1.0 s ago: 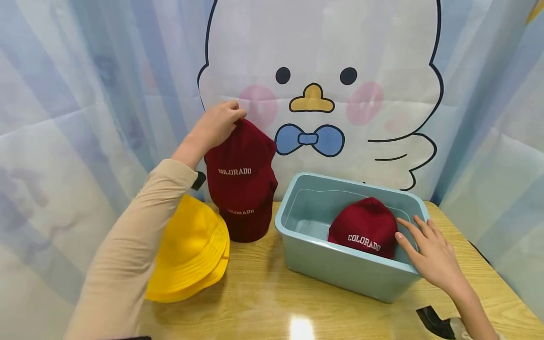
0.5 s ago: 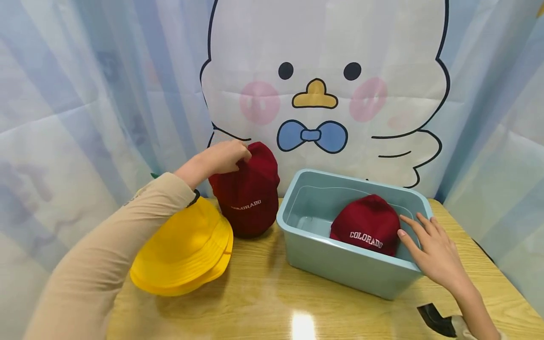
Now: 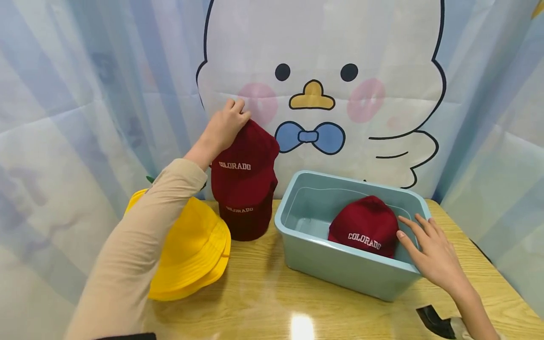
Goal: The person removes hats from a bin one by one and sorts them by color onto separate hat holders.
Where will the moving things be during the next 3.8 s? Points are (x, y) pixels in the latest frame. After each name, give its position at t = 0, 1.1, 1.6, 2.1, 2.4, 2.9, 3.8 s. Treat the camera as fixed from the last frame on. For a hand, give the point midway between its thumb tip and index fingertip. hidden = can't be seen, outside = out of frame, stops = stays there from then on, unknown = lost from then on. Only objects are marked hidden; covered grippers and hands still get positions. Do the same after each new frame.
maroon Colorado baseball cap: (243, 162) (241, 173) (245, 187) (244, 190) stops
left hand: (243, 123) (247, 136) (243, 152) unknown
right hand: (399, 223) (399, 224) (400, 224) (399, 224) (396, 225) (331, 214) (258, 168)

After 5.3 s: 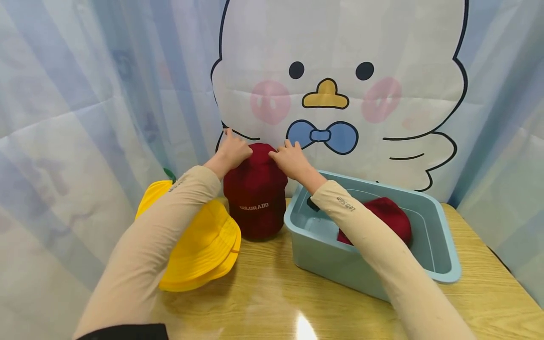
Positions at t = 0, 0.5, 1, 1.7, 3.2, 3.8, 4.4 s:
maroon Colorado baseball cap: (256, 190) (253, 190) (256, 189) (261, 180) stops
maroon Colorado baseball cap: (386, 218) (386, 218) (386, 218) (386, 218) (375, 229) (364, 227) (339, 200)
left hand: (244, 155) (249, 152) (262, 157) (360, 171) (388, 208) (377, 200) (350, 176)
right hand: (276, 159) (279, 166) (333, 182) (418, 244) (413, 245) stops

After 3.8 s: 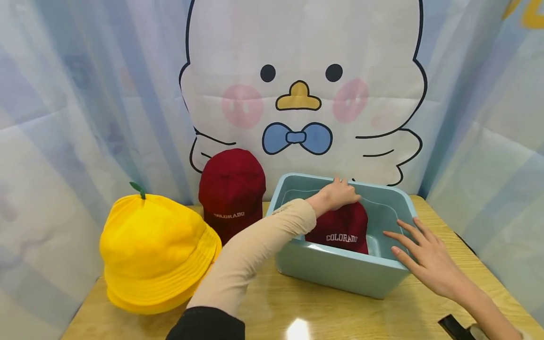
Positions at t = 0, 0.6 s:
maroon Colorado baseball cap: (339, 227) (308, 205)
left hand: (353, 198) (325, 176)

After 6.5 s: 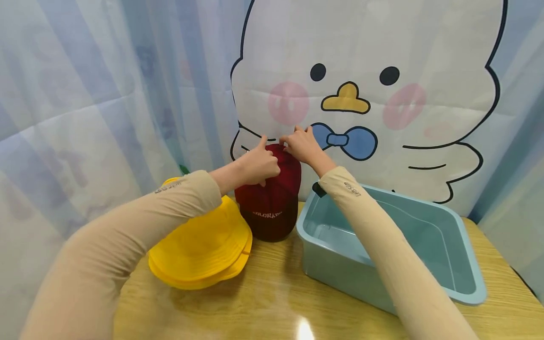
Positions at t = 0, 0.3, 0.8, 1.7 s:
left hand: (270, 177) (272, 168) (259, 160) (256, 159)
right hand: (284, 148) (285, 143) (288, 144) (297, 172)

